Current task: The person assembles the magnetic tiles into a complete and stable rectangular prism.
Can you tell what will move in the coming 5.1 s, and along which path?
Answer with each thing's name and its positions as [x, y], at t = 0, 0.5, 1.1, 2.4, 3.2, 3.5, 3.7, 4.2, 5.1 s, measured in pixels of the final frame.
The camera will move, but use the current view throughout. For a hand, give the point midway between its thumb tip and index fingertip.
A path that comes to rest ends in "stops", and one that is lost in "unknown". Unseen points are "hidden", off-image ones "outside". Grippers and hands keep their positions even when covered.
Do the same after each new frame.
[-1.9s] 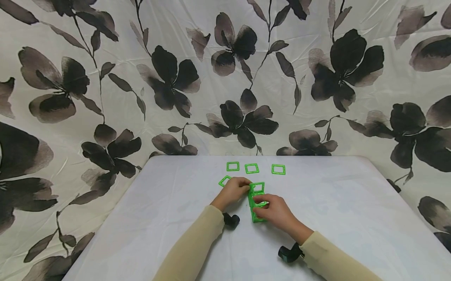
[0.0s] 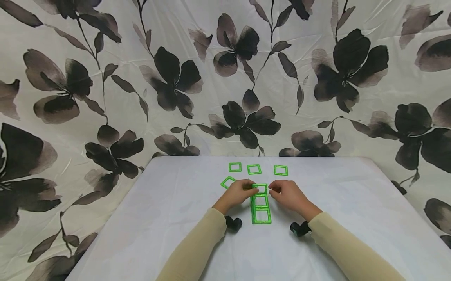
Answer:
green square magnetic tile: [281, 170] [281, 170] [280, 170] [279, 174] [278, 180] [279, 181] [277, 184] [277, 190] [274, 199]
left hand: [251, 186] [252, 190] [251, 198] [252, 198] [251, 183] stops
right hand: [262, 189] [267, 181] [271, 176] [273, 178] [271, 183] [273, 183] [271, 184] [268, 187] [264, 190]

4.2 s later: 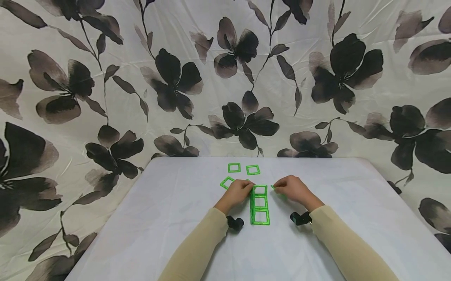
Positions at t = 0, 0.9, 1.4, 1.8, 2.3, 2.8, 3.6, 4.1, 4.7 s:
green square magnetic tile: [276, 190] [273, 198] [269, 199] stops
right hand: [267, 187] [263, 190] [261, 189] [259, 190] [258, 190] [258, 190] [259, 187] [260, 184] [258, 178]

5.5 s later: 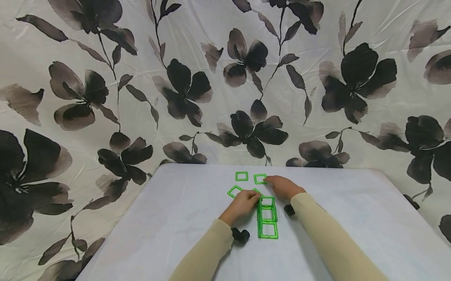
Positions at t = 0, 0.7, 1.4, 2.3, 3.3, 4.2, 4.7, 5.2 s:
green square magnetic tile: [261, 179] [270, 186] [275, 190] [280, 201] [289, 215] [287, 221] [285, 223] [283, 226]
right hand: [260, 182] [264, 189] [270, 193] [273, 201] [275, 208] [274, 213] [273, 215] [271, 217]

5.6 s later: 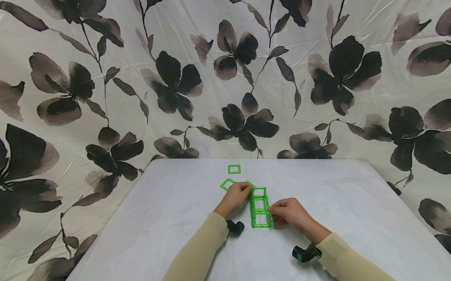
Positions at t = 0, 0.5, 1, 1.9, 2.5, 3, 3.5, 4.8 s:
green square magnetic tile: [271, 217] [270, 216] [270, 216] [270, 216] [269, 216] [269, 217] [269, 217] [257, 211]
left hand: [246, 187] [246, 187] [246, 187] [246, 187] [248, 186] [250, 186] [251, 186] [242, 196]
right hand: [261, 209] [260, 208] [260, 207] [260, 207] [262, 205] [261, 187] [253, 184] [265, 185]

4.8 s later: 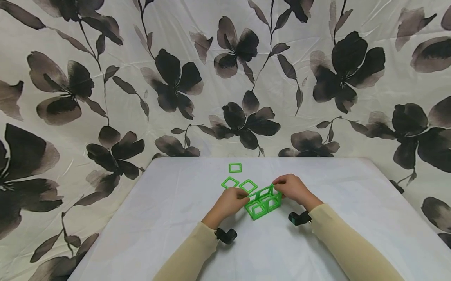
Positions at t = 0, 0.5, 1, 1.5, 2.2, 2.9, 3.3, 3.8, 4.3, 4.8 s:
left hand: [243, 195] [242, 191] [245, 188] [249, 186] [247, 185] [242, 182] [243, 185] [243, 184] [240, 183] [237, 187]
right hand: [266, 184] [270, 186] [274, 187] stops

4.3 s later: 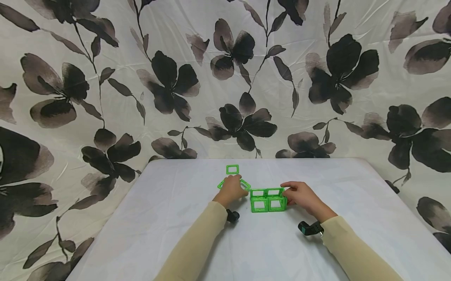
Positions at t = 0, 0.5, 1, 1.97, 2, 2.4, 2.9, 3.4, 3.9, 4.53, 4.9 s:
green square magnetic tile: [244, 186] [241, 189] [239, 191] [241, 196] [241, 196] [245, 197] stops
left hand: [237, 184] [235, 188] [234, 191] [237, 196] [237, 196] [239, 197] stops

